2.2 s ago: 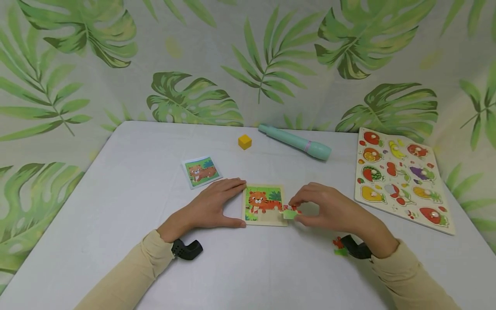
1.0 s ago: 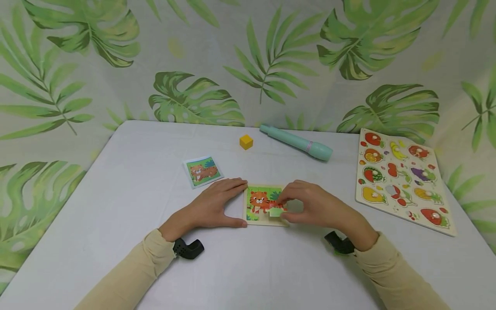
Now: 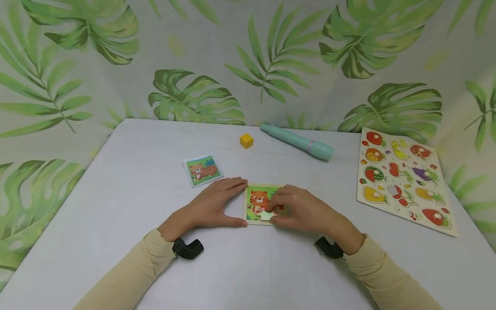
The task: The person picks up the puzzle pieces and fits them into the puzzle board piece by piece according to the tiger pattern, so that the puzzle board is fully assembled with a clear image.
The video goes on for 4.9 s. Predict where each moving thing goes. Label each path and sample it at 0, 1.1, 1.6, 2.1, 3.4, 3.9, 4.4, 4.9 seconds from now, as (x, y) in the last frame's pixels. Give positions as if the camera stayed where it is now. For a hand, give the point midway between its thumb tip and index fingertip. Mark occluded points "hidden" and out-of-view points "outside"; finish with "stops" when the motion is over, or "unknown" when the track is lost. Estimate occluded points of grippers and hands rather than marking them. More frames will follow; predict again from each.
right hand: (273, 217) (273, 218) (272, 218) (272, 218) (277, 219) (292, 221) (306, 225) (317, 228)

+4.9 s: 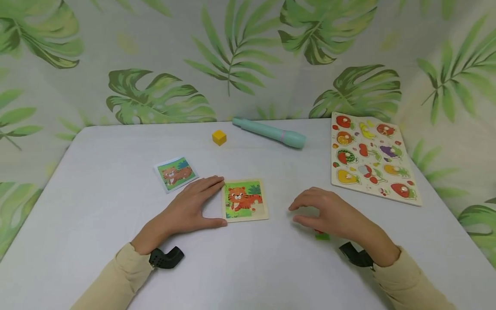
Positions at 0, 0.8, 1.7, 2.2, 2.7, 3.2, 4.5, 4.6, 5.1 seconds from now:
orange and green puzzle piece with tiger leg: (322, 234) (322, 234) (322, 234) (319, 228) (317, 225) (316, 223) (305, 211) (304, 211) (293, 206)
right hand: (295, 216) (307, 219) (319, 225) (318, 227) (317, 226) (315, 223) (307, 213) (306, 212) (295, 208)

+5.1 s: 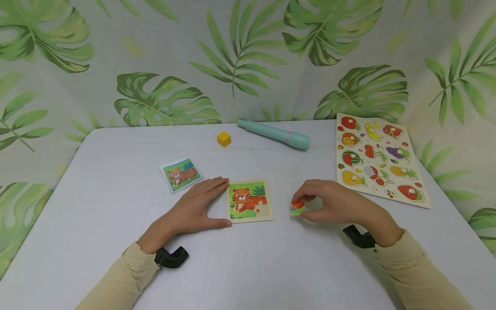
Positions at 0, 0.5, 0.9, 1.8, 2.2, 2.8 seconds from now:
orange and green puzzle piece with tiger leg: (298, 208) (290, 204) (284, 203) (272, 206) (268, 207) hidden
right hand: (300, 209) (292, 206) (285, 205) (274, 208) (270, 209) unknown

